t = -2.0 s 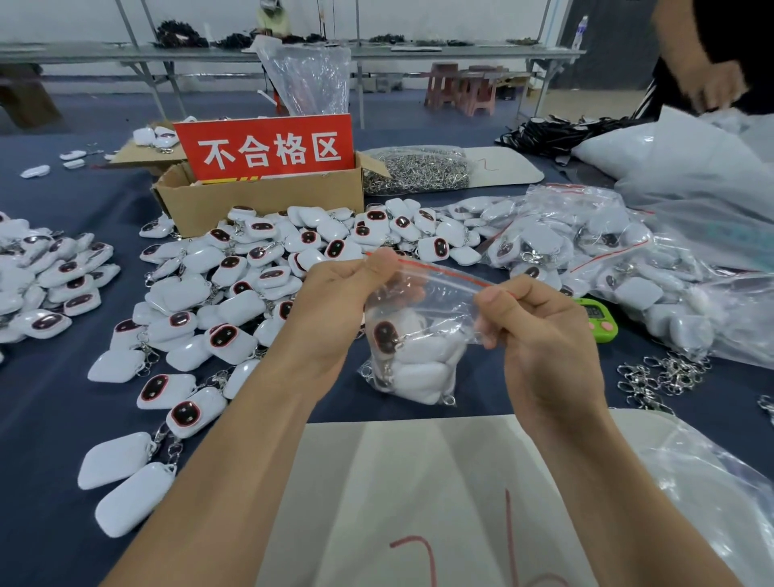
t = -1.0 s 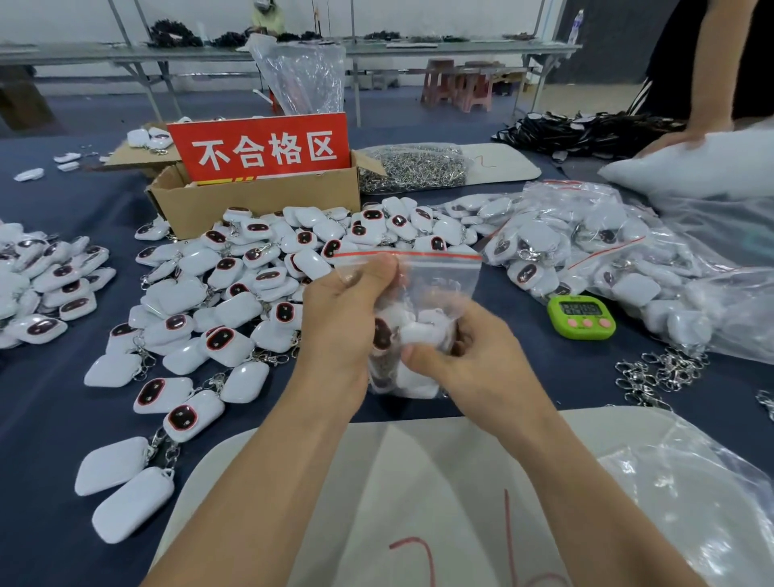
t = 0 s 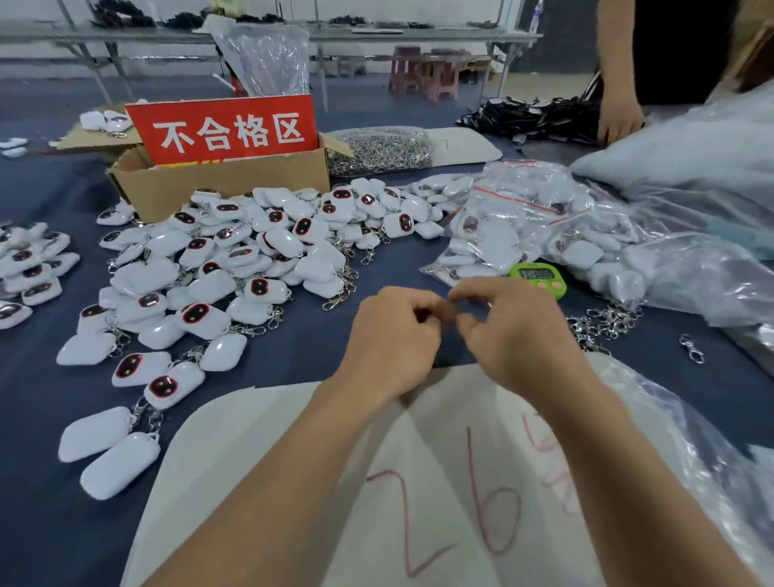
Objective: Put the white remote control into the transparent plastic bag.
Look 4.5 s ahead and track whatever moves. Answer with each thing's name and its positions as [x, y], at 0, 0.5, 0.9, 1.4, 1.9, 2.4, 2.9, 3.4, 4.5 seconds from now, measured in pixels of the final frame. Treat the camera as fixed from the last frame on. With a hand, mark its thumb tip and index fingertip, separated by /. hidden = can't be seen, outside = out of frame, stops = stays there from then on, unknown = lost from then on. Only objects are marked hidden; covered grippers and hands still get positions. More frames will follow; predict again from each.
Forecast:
clear zip bag with red seal: [689, 454] [658, 533] [474, 432] [345, 319] [330, 283] [359, 309] [354, 325] [332, 320] [226, 348]
left hand: [428, 323]/[459, 324] [552, 436]/[552, 385] [412, 349]/[433, 315] [343, 318]/[341, 310] [288, 275]/[256, 247] [387, 374]/[374, 249] [362, 334]/[365, 281] [369, 362]/[392, 270] [371, 358]/[383, 332]
right hand: [462, 317]/[445, 299] [591, 440]/[564, 376] [462, 366]/[444, 345] [373, 304]/[361, 280] [383, 301]/[361, 311] [366, 309]/[357, 335] [366, 320]/[363, 327] [377, 334]/[364, 341] [365, 298]/[355, 288]

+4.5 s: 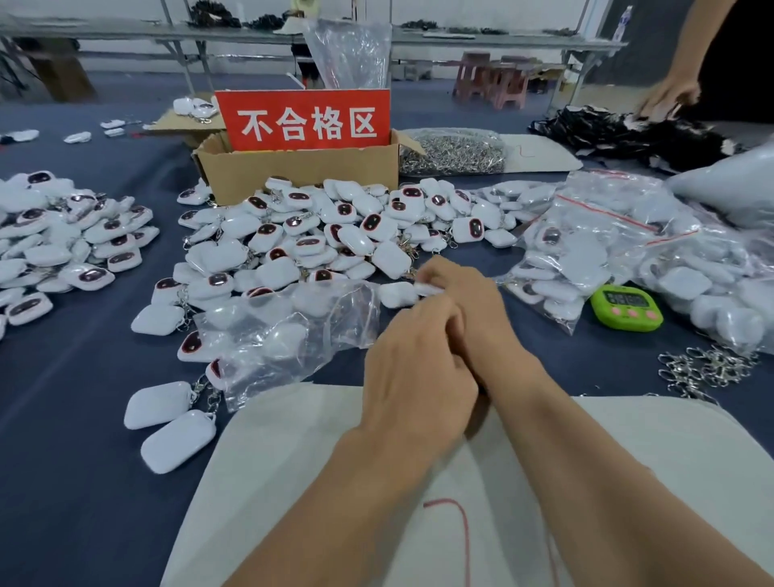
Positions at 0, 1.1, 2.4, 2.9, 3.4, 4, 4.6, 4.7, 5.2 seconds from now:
white keychain remote control: [428, 288] [465, 329] [476, 315] [468, 307] [486, 311] [470, 308] [477, 304] [478, 305] [473, 315]
left hand: [434, 363]/[453, 338] [457, 322]/[476, 303] [461, 317]/[469, 301] [461, 309]/[459, 321] [485, 325]/[485, 296] [469, 308]/[465, 339] [448, 313]/[470, 275] [456, 321]/[467, 272] [452, 317]/[472, 279]
right hand: [427, 299]/[418, 287] [465, 334]/[451, 328] [485, 316]/[469, 307] [479, 288]/[466, 307] [488, 292]/[473, 314] [482, 295]/[464, 312] [476, 319]/[463, 314] [475, 323]/[462, 316] [472, 312]/[453, 318]

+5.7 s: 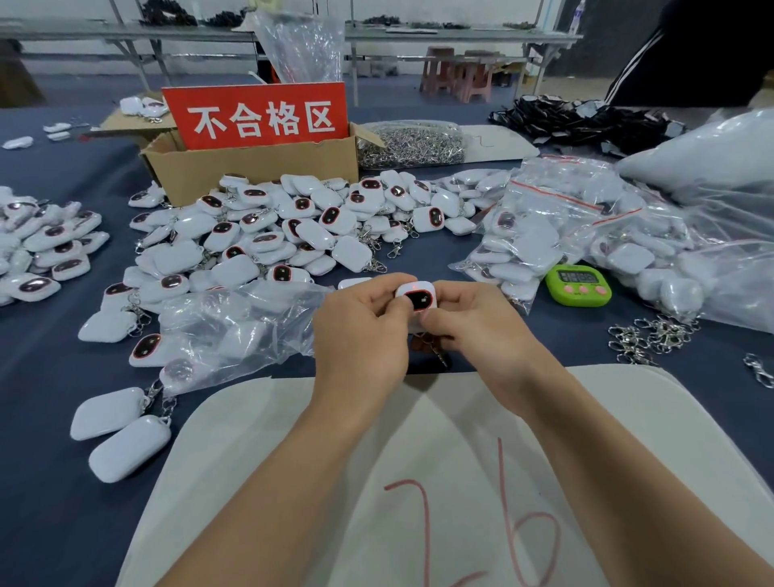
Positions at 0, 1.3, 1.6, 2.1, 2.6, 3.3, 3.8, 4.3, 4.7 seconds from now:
clear zip bag with red seal: [246, 330] [335, 271] [276, 243] [351, 309] [304, 316] stops
white keychain remote control: [416, 301] hidden hidden [269, 339] stops
white keychain remote control: [354, 286] hidden [352, 289] [432, 293] [442, 303] [439, 308] [433, 303] [427, 297] [437, 297]
left hand: [406, 295]/[427, 284] [372, 299]/[327, 217] [316, 273]/[229, 183] [412, 359]/[354, 249] [414, 305]/[423, 282] [416, 303]/[445, 294] [414, 293]/[431, 285] [419, 300]/[420, 287] [416, 309]/[427, 286]
right hand: [418, 321]/[399, 309] [399, 239]/[380, 227] [353, 315]/[342, 282] [438, 288]/[428, 285] [446, 301]/[439, 294] [432, 316]/[437, 310] [421, 326]/[419, 301] [434, 310]/[424, 293] [444, 294]/[438, 279]

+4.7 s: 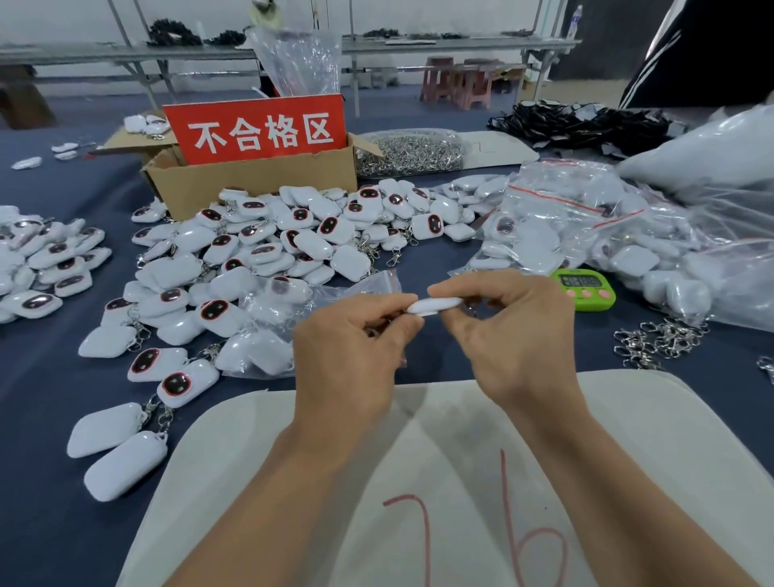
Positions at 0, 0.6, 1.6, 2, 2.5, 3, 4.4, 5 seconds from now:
clear zip bag with red seal: [296, 324] [296, 324] [296, 324] [296, 324] [307, 317] [304, 318] [282, 331] [282, 331]
white keychain remote control: [434, 305] [415, 302] [416, 306] [416, 306] [438, 311] [380, 307] [303, 320] [303, 320]
white keychain remote control: [351, 263] [351, 263] [351, 263] [351, 263] [351, 263] [351, 263] [427, 315] [428, 316]
left hand: [414, 317]/[423, 295] [424, 307]/[422, 314] [419, 289]/[422, 300] [384, 278]/[400, 330] [391, 318]/[386, 284] [387, 315]/[391, 273] [415, 315]/[425, 289] [416, 304]/[432, 283]
right hand: [442, 302]/[434, 287] [444, 292]/[425, 296] [432, 295]/[420, 314] [431, 287]/[430, 325] [447, 285]/[451, 309] [399, 335]/[357, 316] [435, 321]/[424, 308] [436, 313]/[412, 308]

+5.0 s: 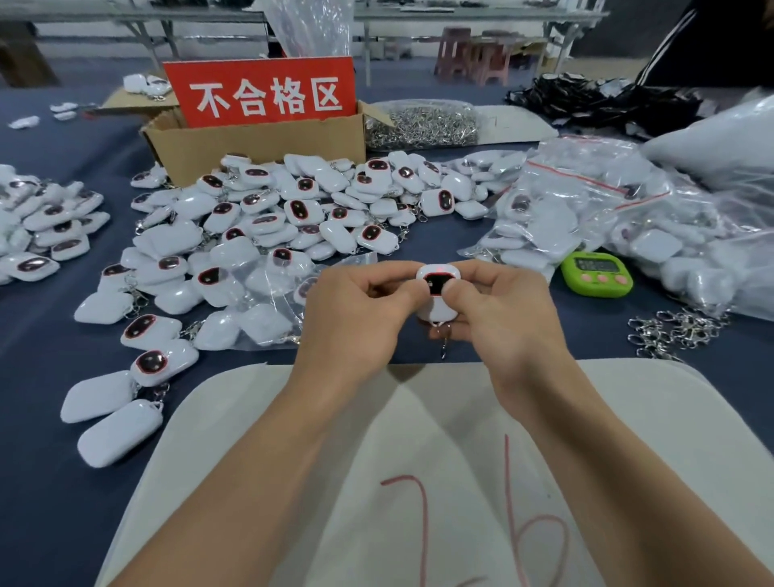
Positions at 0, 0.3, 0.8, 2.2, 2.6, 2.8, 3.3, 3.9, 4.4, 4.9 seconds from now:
clear zip bag with red seal: [288, 303] [288, 303] [288, 303] [288, 303] [288, 303] [288, 303] [300, 301] [330, 298] [346, 303] [327, 219]
white keychain remote control: [265, 323] [265, 323] [265, 323] [265, 323] [265, 323] [265, 323] [265, 323] [305, 324] [319, 326] hidden
white keychain remote control: [438, 293] [428, 301] [434, 293] [429, 287] [437, 288] [428, 294] [447, 270] [430, 285] hidden hidden
left hand: [426, 280]/[444, 258] [420, 275]/[436, 274] [426, 273]/[435, 261] [415, 266]/[434, 262] [442, 274]/[450, 282] [419, 262]/[415, 321] [388, 302]/[384, 246] [418, 301]/[449, 234] [432, 301]/[454, 234] [391, 248]/[388, 177]
right hand: [446, 291]/[422, 285] [440, 297]/[413, 290] [432, 316]/[422, 288] [443, 277]/[439, 267] [459, 263]/[433, 296] [442, 297]/[422, 292] [459, 271]/[460, 280] [435, 284]/[433, 320] [446, 317]/[437, 277] [390, 203]/[390, 188]

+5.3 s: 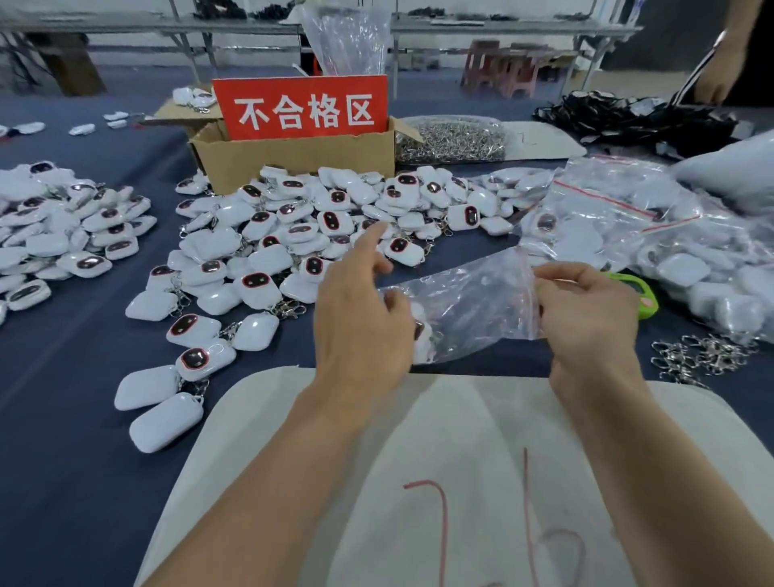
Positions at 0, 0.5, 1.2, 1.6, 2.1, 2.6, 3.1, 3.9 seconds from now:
clear zip bag with red seal: [460, 309] [429, 321] [424, 335] [432, 336] [419, 336] [427, 332] [429, 335] [428, 347]
white keychain remote control: [403, 251] [403, 251] [409, 262] [491, 280] [496, 290] [489, 290] [488, 282] [452, 293]
left hand: [389, 286]/[382, 217] [401, 304]/[390, 253] [414, 313]/[396, 283] [439, 311]/[430, 277] [354, 331]/[380, 289] [383, 306]/[384, 286] [382, 309]/[404, 315] [422, 278]/[447, 266]
right hand: [531, 287]/[531, 278] [458, 323]/[445, 331] [411, 266]/[404, 250] [473, 269]/[478, 264] [485, 277]/[482, 279] [484, 279]/[473, 283] [496, 273]/[471, 274] [443, 281]/[428, 292]

